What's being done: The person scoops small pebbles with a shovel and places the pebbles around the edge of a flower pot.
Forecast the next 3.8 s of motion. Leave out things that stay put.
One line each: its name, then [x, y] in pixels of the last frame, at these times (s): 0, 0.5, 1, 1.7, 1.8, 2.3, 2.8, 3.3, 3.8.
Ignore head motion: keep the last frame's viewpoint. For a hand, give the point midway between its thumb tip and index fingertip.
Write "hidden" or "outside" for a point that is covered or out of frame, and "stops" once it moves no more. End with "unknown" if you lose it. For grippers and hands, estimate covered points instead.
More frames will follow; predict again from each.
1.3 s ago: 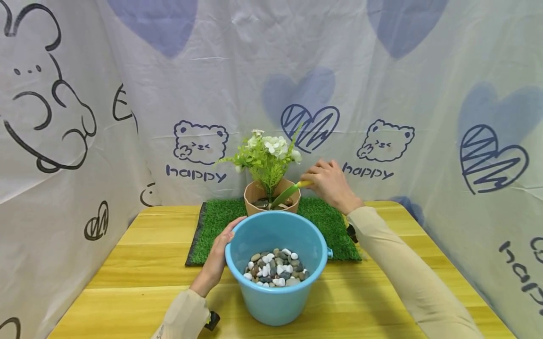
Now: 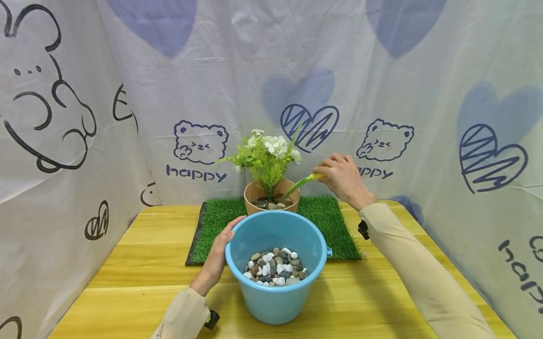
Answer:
green shovel with yellow handle: [305, 181] [306, 186] [306, 189] [315, 203] [317, 205] [328, 216] [343, 232] [346, 252] hidden
right hand: [311, 177] [314, 184] [314, 190] [322, 205] [324, 207] [333, 220] [346, 240] [342, 262] unknown

